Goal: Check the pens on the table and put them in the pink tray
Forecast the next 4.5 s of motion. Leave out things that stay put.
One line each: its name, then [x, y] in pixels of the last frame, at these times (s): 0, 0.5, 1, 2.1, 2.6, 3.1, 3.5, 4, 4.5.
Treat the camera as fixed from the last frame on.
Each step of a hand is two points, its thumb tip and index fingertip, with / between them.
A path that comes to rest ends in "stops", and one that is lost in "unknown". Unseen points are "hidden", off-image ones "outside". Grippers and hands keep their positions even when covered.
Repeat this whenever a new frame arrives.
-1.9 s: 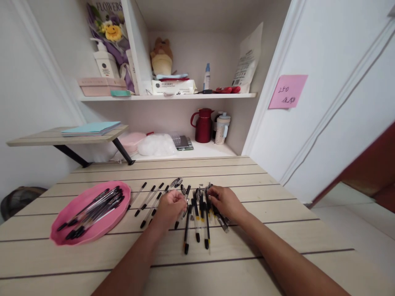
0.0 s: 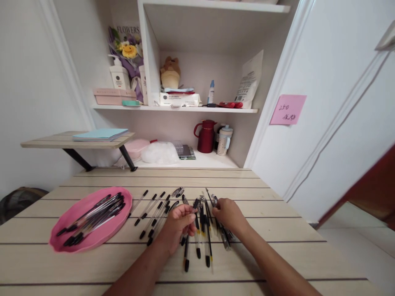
clear pen barrel with black grip: [194, 208] [196, 211] [200, 212] stops
black ink refill: [210, 198] [211, 188] [222, 184] [216, 188] [207, 199] hidden hidden hidden hidden
left hand: [195, 216]/[196, 213] [199, 218]/[200, 216] [201, 220]/[203, 218] [203, 220]/[204, 215] [201, 219]/[204, 217] [203, 220]/[206, 215] stops
right hand: [217, 209]/[217, 214] [209, 198]/[209, 199] [217, 192]/[217, 192] [211, 197]/[212, 199] [218, 191]/[212, 190] [209, 201]/[208, 202] [210, 201]/[204, 197] [208, 205]/[207, 203] [209, 203]/[207, 203]

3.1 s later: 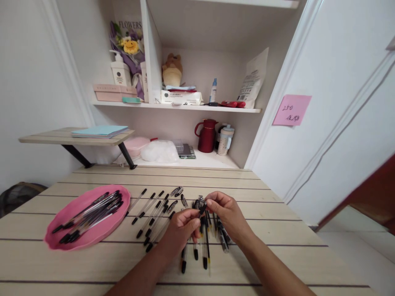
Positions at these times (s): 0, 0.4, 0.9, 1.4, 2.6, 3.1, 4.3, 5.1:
clear pen barrel with black grip: [201, 212] [201, 211] [200, 213] [200, 212] [190, 205] [188, 203] [191, 204] [198, 218]
clear pen cap with black clip: hidden hidden hidden hidden hidden hidden [219, 218] [212, 199]
left hand: [201, 221]/[205, 216] [202, 220]/[205, 213] [202, 220]/[204, 215] [202, 220]/[204, 213] [192, 211]/[194, 206] [189, 208]/[191, 205] [190, 210]/[195, 207] [201, 223]/[203, 222]
right hand: [208, 202]/[207, 202] [209, 202]/[203, 198] [207, 206]/[206, 204] [208, 204]/[205, 203] [218, 200]/[219, 204] [228, 202]/[226, 205] [224, 227]/[227, 227] [216, 194]/[216, 193]

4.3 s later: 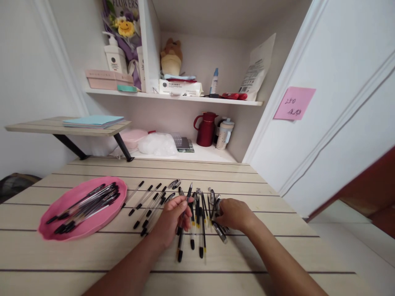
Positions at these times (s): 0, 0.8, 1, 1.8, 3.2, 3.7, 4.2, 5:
clear pen barrel with black grip: [188, 197] [195, 210] [194, 211] [187, 201] hidden hidden hidden hidden
clear pen cap with black clip: [216, 210] [210, 192] [203, 197] [195, 190] hidden hidden hidden hidden
clear pen barrel with black grip: [181, 240] [181, 240] [181, 240] [181, 240] [181, 240] [181, 240] [181, 240] [192, 214]
left hand: [187, 202]/[192, 199] [198, 215]/[200, 214] [197, 215]/[198, 218] [190, 206]/[190, 201] [176, 218]/[181, 215] [190, 205]/[193, 205] [184, 201]/[188, 201] [192, 213]/[186, 214]
right hand: [221, 219]/[223, 219] [214, 187]/[213, 186] [203, 196]/[203, 195] [221, 181]/[218, 184] [220, 194]/[220, 197] [217, 192]/[214, 193] [213, 198]/[212, 195] [210, 195]/[209, 197]

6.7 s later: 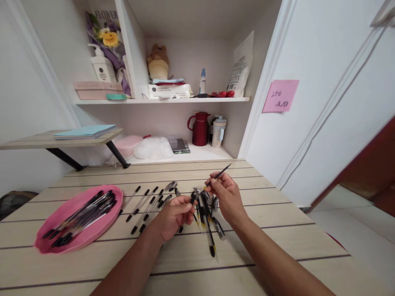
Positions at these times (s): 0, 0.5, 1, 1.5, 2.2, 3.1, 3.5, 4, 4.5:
clear pen barrel with black grip: [188, 210] [188, 211] [189, 209] [184, 209] [182, 206] [179, 203] [178, 203] stops
black ink refill: [217, 176] [214, 180] [201, 186] [186, 189] hidden hidden hidden hidden hidden
left hand: [192, 207]/[194, 204] [193, 208]/[195, 206] [194, 209]/[195, 205] [190, 206]/[189, 201] [186, 202]/[184, 198] [181, 195]/[185, 191] [179, 194]/[184, 189] [177, 192]/[179, 186] [178, 194]/[179, 188]
right hand: [213, 179]/[211, 177] [212, 180]/[210, 181] [205, 186]/[200, 187] [209, 185]/[208, 188] [219, 196]/[221, 200] [210, 195]/[210, 198] [212, 195]/[211, 198] [215, 193]/[214, 196] [212, 200]/[214, 203]

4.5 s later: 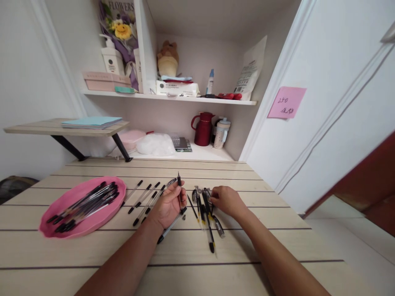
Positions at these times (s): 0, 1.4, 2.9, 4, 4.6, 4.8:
clear pen barrel with black grip: [181, 197] [194, 203] [195, 203] [184, 201] [187, 203] [190, 205]
small silver pen tip: [210, 197] [201, 192] [203, 192] [186, 179] [193, 183] [199, 188]
clear pen cap with black clip: hidden hidden hidden [207, 193] [208, 189] [213, 182]
left hand: [182, 189]/[183, 184] [199, 202]/[200, 200] [200, 203]/[201, 201] [186, 192]/[190, 190] [191, 194]/[194, 194] [197, 199]/[199, 200]
right hand: [213, 199]/[215, 201] [202, 192]/[204, 193] [204, 193]/[201, 190] [215, 192]/[214, 196] [211, 192]/[210, 187] [212, 184]/[210, 185]

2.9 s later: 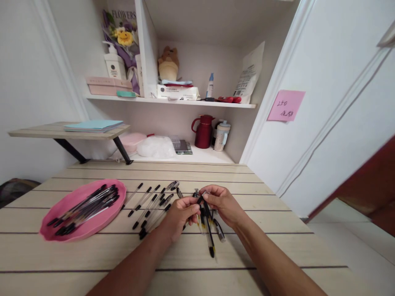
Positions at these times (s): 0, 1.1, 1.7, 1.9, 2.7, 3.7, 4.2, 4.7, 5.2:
clear pen barrel with black grip: [194, 206] [184, 204] [187, 206] [190, 208] [195, 211] [194, 205] [191, 199] [113, 182] hidden
small silver pen tip: [203, 195] [186, 182] [193, 186] [199, 191] hidden hidden hidden hidden hidden
clear pen cap with black clip: hidden [207, 196] [208, 192] [213, 186] [207, 189] [204, 191] [199, 188] [124, 175] hidden
left hand: [200, 206]/[201, 204] [186, 195]/[190, 193] [191, 197]/[194, 197] [196, 202]/[199, 203] [201, 209]/[204, 208] [201, 204]/[203, 206] [196, 201]/[198, 196] [113, 186]/[118, 183] [115, 192]/[118, 185]
right hand: [204, 196]/[201, 193] [216, 195]/[214, 199] [211, 195]/[211, 190] [212, 187]/[211, 188] [206, 190]/[204, 187] [210, 187]/[202, 184] [216, 181]/[211, 181] [212, 186]/[212, 189] [210, 188]/[209, 190]

